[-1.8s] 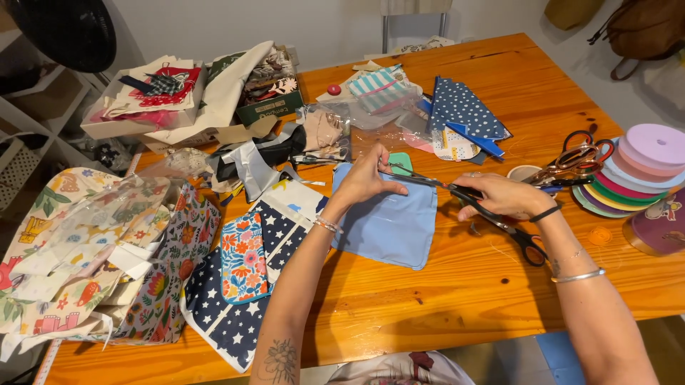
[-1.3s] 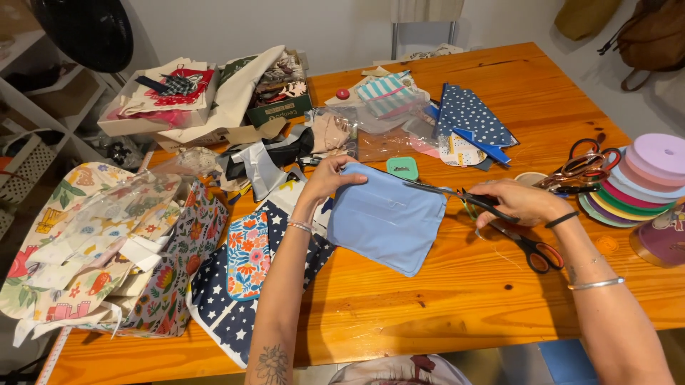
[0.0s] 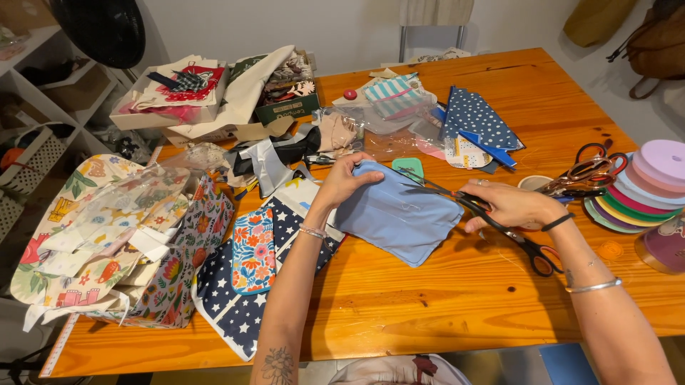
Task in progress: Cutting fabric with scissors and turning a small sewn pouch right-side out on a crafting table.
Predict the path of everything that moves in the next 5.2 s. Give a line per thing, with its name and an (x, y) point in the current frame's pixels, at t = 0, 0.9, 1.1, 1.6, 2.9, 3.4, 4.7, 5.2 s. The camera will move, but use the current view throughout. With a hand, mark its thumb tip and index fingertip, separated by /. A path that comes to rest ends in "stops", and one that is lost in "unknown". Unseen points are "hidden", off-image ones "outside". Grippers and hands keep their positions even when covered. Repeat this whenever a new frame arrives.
light blue fabric pouch: (397, 213) (399, 212) (400, 217) (398, 220) (402, 221) (404, 223) (404, 222) (389, 224)
large scissors with black and orange handles: (451, 195) (447, 192) (437, 191) (438, 190) (429, 187) (423, 184) (423, 178) (417, 179)
left hand: (385, 176)/(378, 163) (390, 178)/(381, 168) (395, 180)/(387, 170) (395, 183)/(387, 172) (394, 184)/(389, 174) (401, 185)/(394, 175) (395, 174)/(395, 174) (398, 177)/(398, 175)
right hand: (460, 237)/(452, 193) (456, 229)/(443, 197) (449, 229)/(440, 196) (445, 225)/(440, 196) (438, 223)/(437, 196) (430, 222)/(429, 195) (431, 215)/(438, 194) (422, 217)/(430, 198)

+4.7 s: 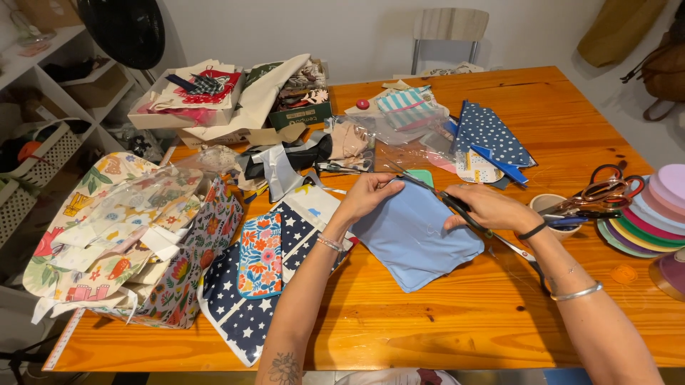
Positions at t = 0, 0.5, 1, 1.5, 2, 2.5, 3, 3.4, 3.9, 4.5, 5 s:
light blue fabric pouch: (413, 233) (398, 234) (403, 236) (399, 235) (396, 239) (394, 239) (388, 238) (388, 236) (389, 237) (389, 234) (384, 223)
large scissors with black and orange handles: (433, 190) (428, 191) (427, 190) (425, 190) (429, 192) (433, 193) (436, 193) (436, 194) (434, 192) (442, 194) (454, 200)
left hand: (406, 185)/(407, 185) (410, 189)/(409, 187) (410, 188)/(413, 182) (409, 187)/(410, 182) (406, 192)/(410, 187) (397, 198)/(395, 193) (397, 201)/(396, 194) (405, 199)/(402, 193) (405, 202)/(404, 194) (392, 204)/(388, 192) (361, 190)/(359, 185)
right hand: (441, 227)/(448, 207) (431, 229)/(440, 210) (430, 228)/(437, 209) (426, 227)/(431, 208) (436, 230)/(430, 200) (442, 232)/(436, 201) (443, 228)/(442, 207) (445, 236)/(443, 198) (443, 233)/(439, 193) (455, 232)/(446, 200) (468, 234)/(459, 208)

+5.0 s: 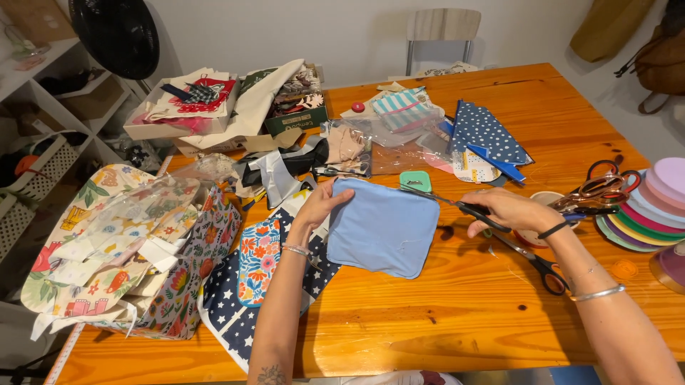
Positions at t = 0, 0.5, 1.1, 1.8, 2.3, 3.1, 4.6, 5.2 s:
light blue fabric pouch: (382, 228) (379, 224) (392, 230) (392, 235) (368, 224) (376, 225) (384, 226) (377, 220)
large scissors with black and orange handles: (452, 202) (456, 195) (422, 191) (425, 191) (445, 193) (441, 195) (433, 175) (436, 209)
left hand: (357, 196)/(355, 190) (368, 191)/(364, 185) (394, 193)/(391, 187) (396, 202)/(386, 202) (362, 202)/(361, 196) (374, 208)/(375, 202) (394, 212)/(395, 201) (365, 181)/(361, 175)
right hand: (466, 236)/(456, 210) (461, 235)/(462, 204) (426, 230)/(430, 203) (432, 230)/(433, 205) (457, 233)/(453, 202) (452, 231)/(442, 204) (418, 210)/(424, 191) (439, 247)/(440, 216)

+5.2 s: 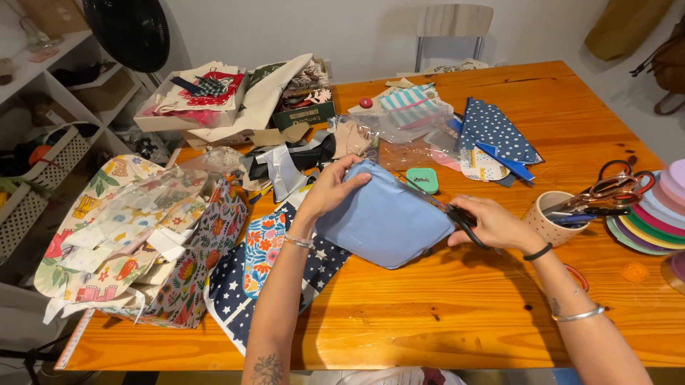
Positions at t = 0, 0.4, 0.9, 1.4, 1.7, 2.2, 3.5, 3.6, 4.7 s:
light blue fabric pouch: (383, 216) (384, 210) (390, 211) (391, 214) (390, 213) (393, 215) (394, 212) (393, 213) (400, 219)
large scissors with black and orange handles: (443, 206) (446, 208) (441, 201) (437, 201) (436, 203) (432, 199) (433, 198) (433, 198) (431, 187)
left hand: (372, 176)/(368, 170) (376, 177)/(373, 172) (378, 173)/(372, 170) (384, 179)/(378, 177) (384, 181)/(379, 178) (390, 180)/(391, 177) (394, 184)/(395, 179) stops
right hand: (445, 244)/(447, 213) (451, 248)/(448, 208) (447, 240)/(449, 212) (437, 239)/(443, 212) (437, 240)/(444, 216) (431, 238)/(440, 211) (431, 233)/(441, 208) (431, 233)/(441, 208) (433, 226)/(443, 202)

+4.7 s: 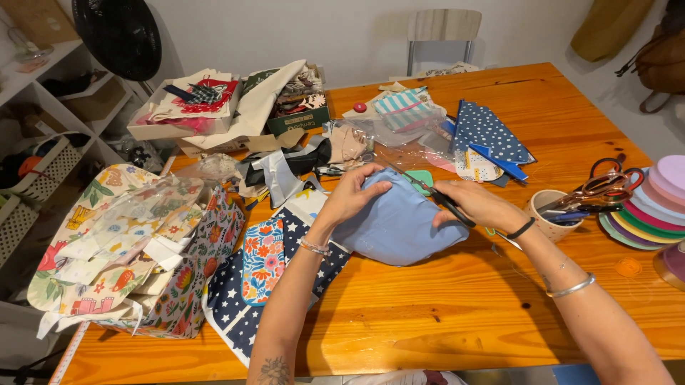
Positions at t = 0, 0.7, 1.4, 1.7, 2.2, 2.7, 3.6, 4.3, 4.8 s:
light blue fabric pouch: (397, 219) (395, 226) (385, 223) (384, 226) (383, 223) (376, 218) (384, 224) (405, 231) (391, 244)
large scissors with black and orange handles: (426, 187) (424, 188) (436, 193) (433, 190) (442, 192) (454, 197) (441, 200) (417, 181) (432, 190)
left hand: (394, 185)/(392, 179) (401, 198)/(397, 193) (376, 205)/(371, 200) (380, 206)/(376, 201) (374, 209)/(372, 198) (359, 190)/(358, 178) (371, 194)/(369, 180) (393, 200)/(390, 183) (373, 187)/(376, 187)
right hand: (429, 225)/(438, 202) (429, 230)/(436, 203) (445, 231)/(440, 202) (444, 231)/(440, 195) (457, 228)/(444, 195) (471, 235)/(466, 210) (458, 241)/(442, 201) (418, 215)/(423, 191) (428, 227)/(433, 202)

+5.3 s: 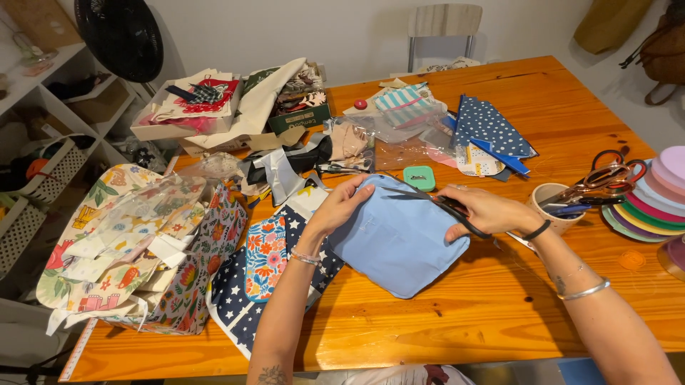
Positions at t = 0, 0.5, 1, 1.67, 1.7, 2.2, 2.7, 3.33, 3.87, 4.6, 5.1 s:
light blue fabric pouch: (396, 235) (397, 227) (405, 226) (379, 219) (378, 216) (387, 184) (410, 181) (392, 174) (389, 176) (392, 170) (376, 171)
large scissors with black and orange handles: (433, 199) (446, 201) (431, 188) (456, 208) (455, 212) (449, 246) stops
small green and black thread snips: (484, 218) (484, 218) (484, 218) (484, 218) (484, 218) (484, 218) (484, 218) (480, 206) (409, 203) (395, 192) (469, 218)
left hand: (375, 186)/(384, 179) (371, 184)/(380, 180) (381, 188)/(390, 183) (344, 169)/(353, 168) (339, 167)/(347, 166) (333, 162)/(343, 166) (355, 174)/(365, 181) (336, 174)/(339, 172) (342, 182)/(351, 175) (352, 184)/(359, 176) (343, 178)/(354, 184)
right hand: (441, 241)/(438, 204) (458, 244)/(450, 206) (438, 228)/(434, 194) (463, 245)/(467, 216) (465, 248)/(470, 221) (475, 266)/(467, 248) (386, 209)/(392, 208) (484, 214)/(488, 211) (410, 214)/(417, 200) (397, 201)/(400, 195) (474, 219)/(479, 216)

